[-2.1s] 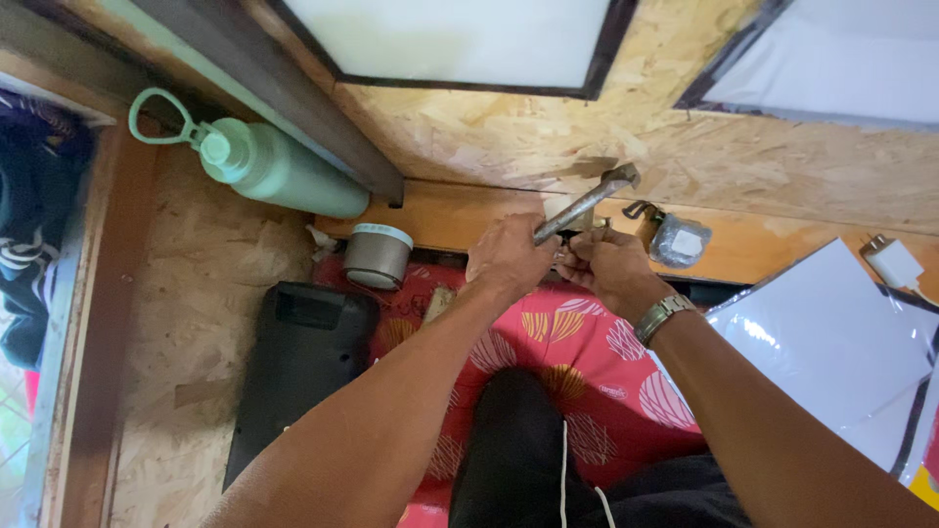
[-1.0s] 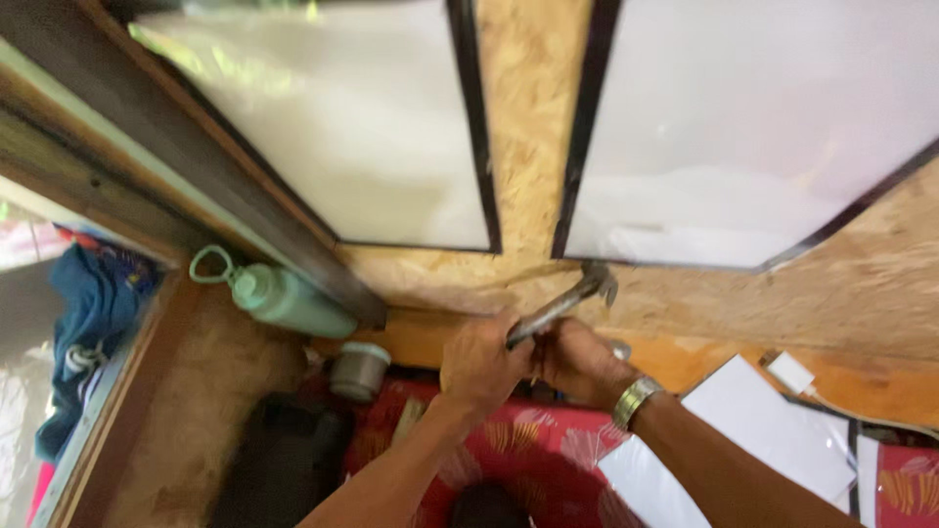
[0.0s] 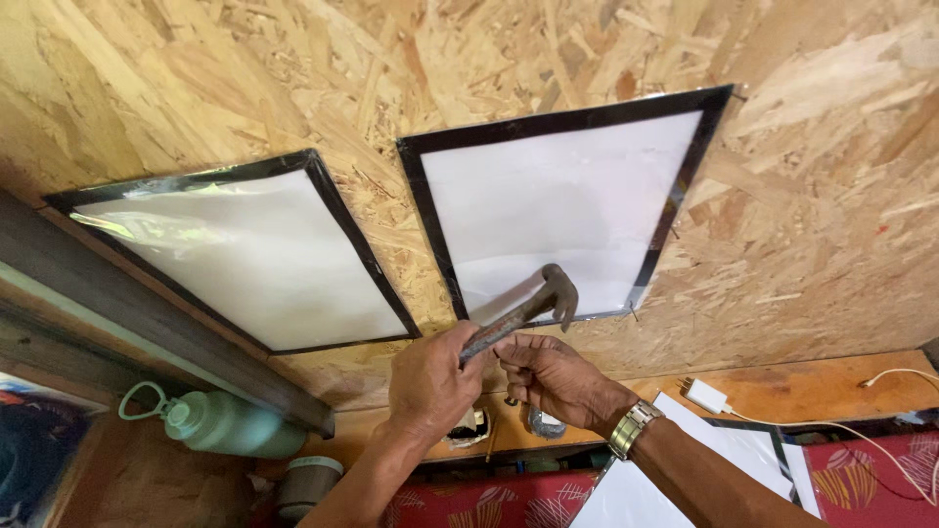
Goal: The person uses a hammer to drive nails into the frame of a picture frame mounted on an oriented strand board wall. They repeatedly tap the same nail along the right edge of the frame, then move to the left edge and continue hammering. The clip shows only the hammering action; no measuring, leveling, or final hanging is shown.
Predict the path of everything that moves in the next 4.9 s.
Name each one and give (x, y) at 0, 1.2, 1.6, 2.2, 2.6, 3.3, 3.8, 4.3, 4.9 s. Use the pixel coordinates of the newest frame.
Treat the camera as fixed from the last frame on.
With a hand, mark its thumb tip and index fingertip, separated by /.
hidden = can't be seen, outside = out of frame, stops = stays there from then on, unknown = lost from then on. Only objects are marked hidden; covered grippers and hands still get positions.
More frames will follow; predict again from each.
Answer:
metal claw hammer: (516, 317) (391, 307) (379, 339) (391, 346) (390, 343) (396, 337) stops
left hand: (487, 347)/(490, 349) (376, 343)/(366, 343) (360, 368)/(345, 379) (373, 379)/(358, 395) (374, 372)/(352, 390) (373, 371)/(365, 371) (371, 367)/(368, 365) (375, 374)/(369, 375) (386, 376)/(374, 378)
right hand: (500, 342)/(509, 357) (461, 272)/(469, 282) (455, 267)/(451, 279) (448, 271)/(448, 287) (448, 269)/(450, 286) (450, 270)/(445, 280) (452, 273)/(448, 286) stops

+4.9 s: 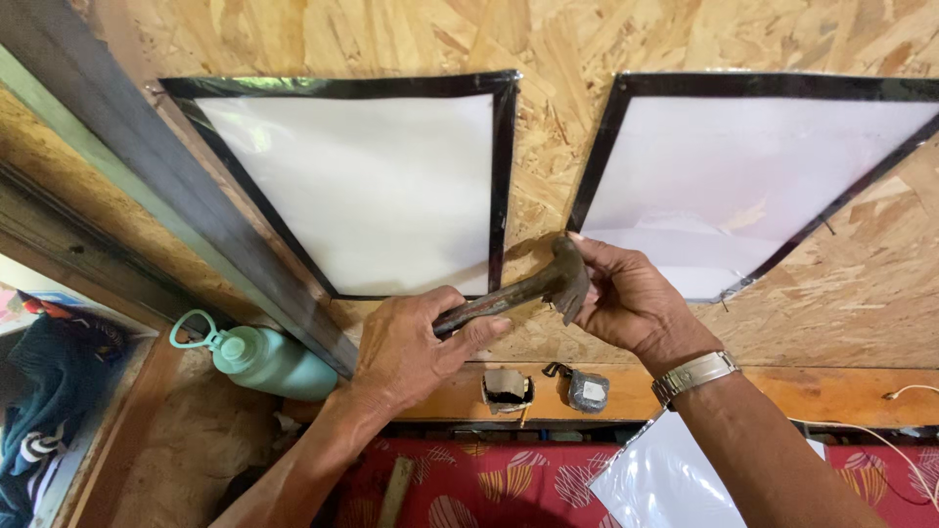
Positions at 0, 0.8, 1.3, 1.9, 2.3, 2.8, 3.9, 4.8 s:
metal claw hammer: (508, 298) (516, 287) (519, 278) (531, 288) (529, 293) (518, 269) (533, 298) (528, 307)
left hand: (501, 334)/(471, 332) (489, 311)/(446, 308) (488, 302)/(443, 298) (495, 308)/(455, 298) (496, 311)/(459, 293) (498, 291)/(451, 273) (491, 317)/(456, 287) (499, 322)/(457, 277)

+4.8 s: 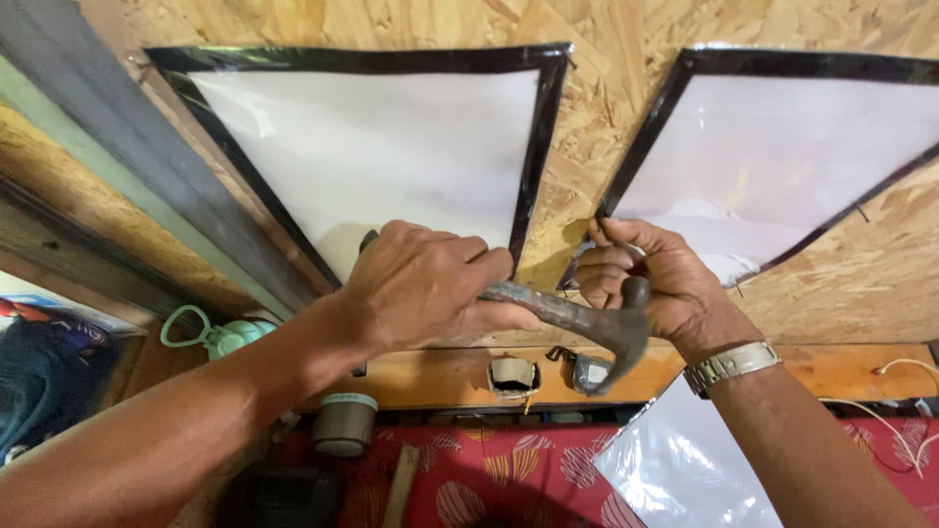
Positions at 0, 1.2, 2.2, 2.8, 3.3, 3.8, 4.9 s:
metal claw hammer: (555, 309) (545, 306) (543, 354) (521, 316) (556, 299) (548, 303) (569, 303)
small metal nail: (599, 227) (601, 232) (609, 234) (598, 242) (600, 249) hidden hidden
left hand: (525, 326)/(474, 276) (512, 315)/(468, 301) (522, 372)/(483, 336) (496, 333)/(451, 309) (533, 311)/(483, 286) (528, 319)/(477, 293) (537, 320)/(489, 285)
right hand: (606, 216)/(607, 229) (611, 220)/(611, 235) (626, 225)/(600, 239) (612, 237)/(599, 249) (611, 242)/(603, 256) (663, 240)/(655, 276) (672, 217)/(651, 277)

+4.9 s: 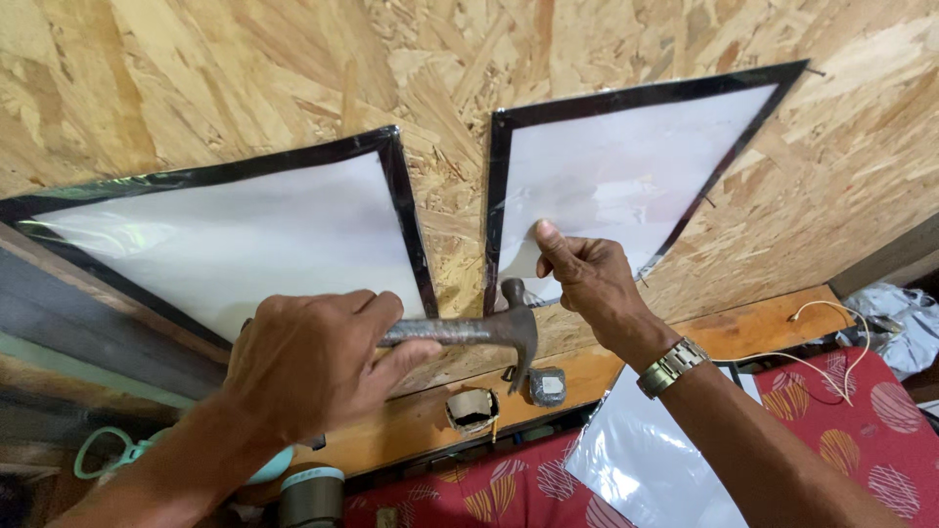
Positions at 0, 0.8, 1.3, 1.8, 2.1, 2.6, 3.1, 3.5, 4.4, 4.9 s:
metal claw hammer: (458, 331) (427, 336) (455, 348) (449, 330) (453, 339) (435, 321) (446, 323) (445, 314) (440, 319) (435, 367)
left hand: (429, 355)/(382, 334) (401, 360)/(350, 340) (419, 371)/(367, 345) (421, 345)/(387, 327) (413, 365)/(367, 344) (410, 345)/(353, 327) (408, 346)/(366, 324) (413, 334)/(374, 314) (414, 335)/(370, 326) (405, 392)/(354, 370)
right hand: (543, 227)/(548, 283) (489, 256)/(479, 269) (496, 256)/(490, 267) (496, 255)/(493, 265) (495, 257)/(490, 267) (509, 260)/(503, 275) (533, 255)/(521, 267) (533, 258)/(520, 268) (526, 258)/(517, 271) (492, 257)/(474, 276)

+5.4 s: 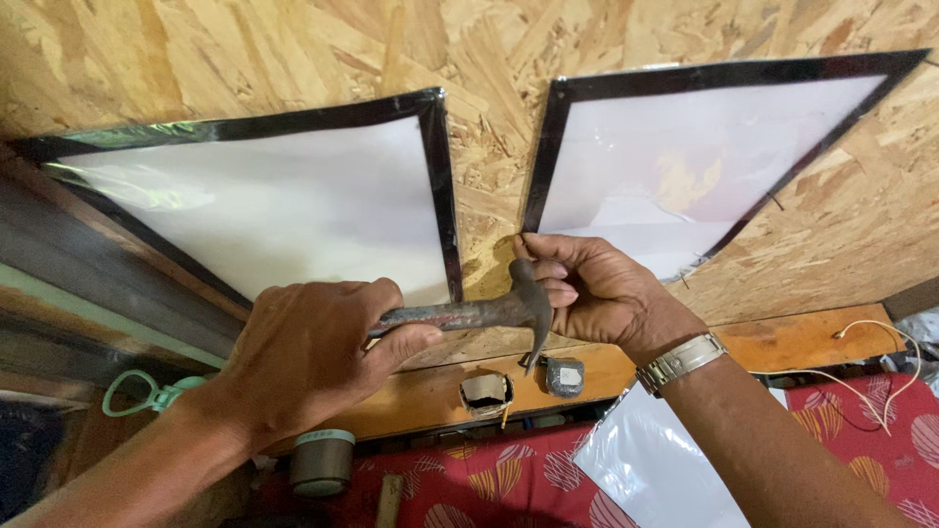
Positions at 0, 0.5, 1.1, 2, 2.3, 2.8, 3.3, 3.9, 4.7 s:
metal claw hammer: (462, 314) (456, 319) (482, 323) (465, 305) (481, 344) (489, 352) (486, 344) (482, 362) (449, 343)
left hand: (430, 337)/(380, 334) (398, 349)/(336, 354) (430, 354)/(376, 334) (420, 335)/(367, 322) (429, 368)/(371, 343) (443, 368)/(379, 346) (443, 372)/(381, 345) (436, 378)/(388, 357) (405, 368)/(361, 350)
right hand: (532, 234)/(526, 245) (536, 234)/(530, 248) (533, 235)/(529, 249) (547, 242)/(544, 258) (559, 243)/(553, 264) (559, 246)/(556, 268) (560, 249)/(559, 268) (561, 246)/(561, 265) (530, 222)/(514, 237)

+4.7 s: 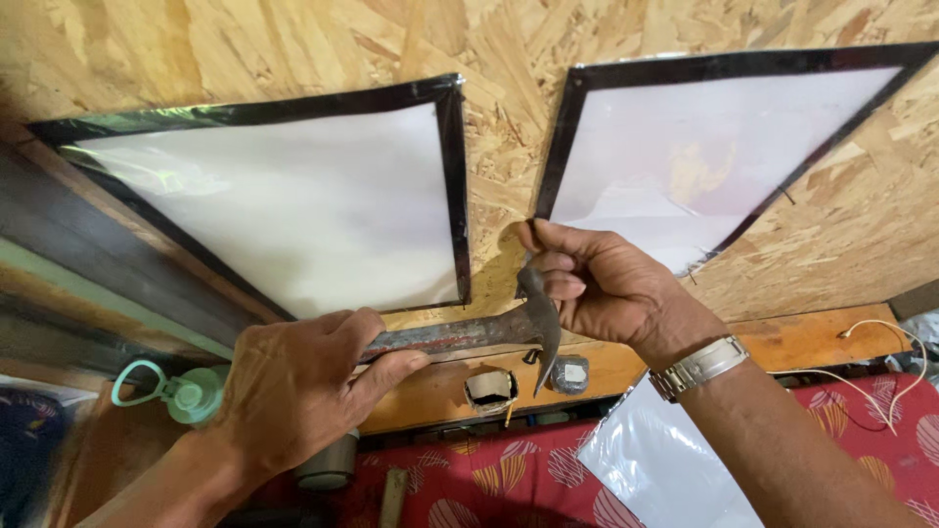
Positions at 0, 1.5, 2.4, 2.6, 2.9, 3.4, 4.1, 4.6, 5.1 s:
metal claw hammer: (462, 336) (474, 295) (483, 318) (480, 291) (479, 306) (481, 294) (493, 326) (485, 333) (512, 345)
left hand: (418, 360)/(374, 341) (439, 319)/(376, 322) (439, 340)/(383, 335) (447, 316)/(390, 314) (432, 328)/(376, 318) (443, 317)/(375, 312) (453, 359)/(397, 338) (445, 356)/(398, 327) (471, 375)/(415, 342)
right hand: (543, 217)/(527, 232) (544, 225)/(536, 239) (550, 225)/(544, 238) (552, 228)/(551, 241) (553, 242)/(543, 255) (562, 240)/(557, 257) (562, 246)/(555, 265) (564, 245)/(553, 261) (570, 245)/(557, 262)

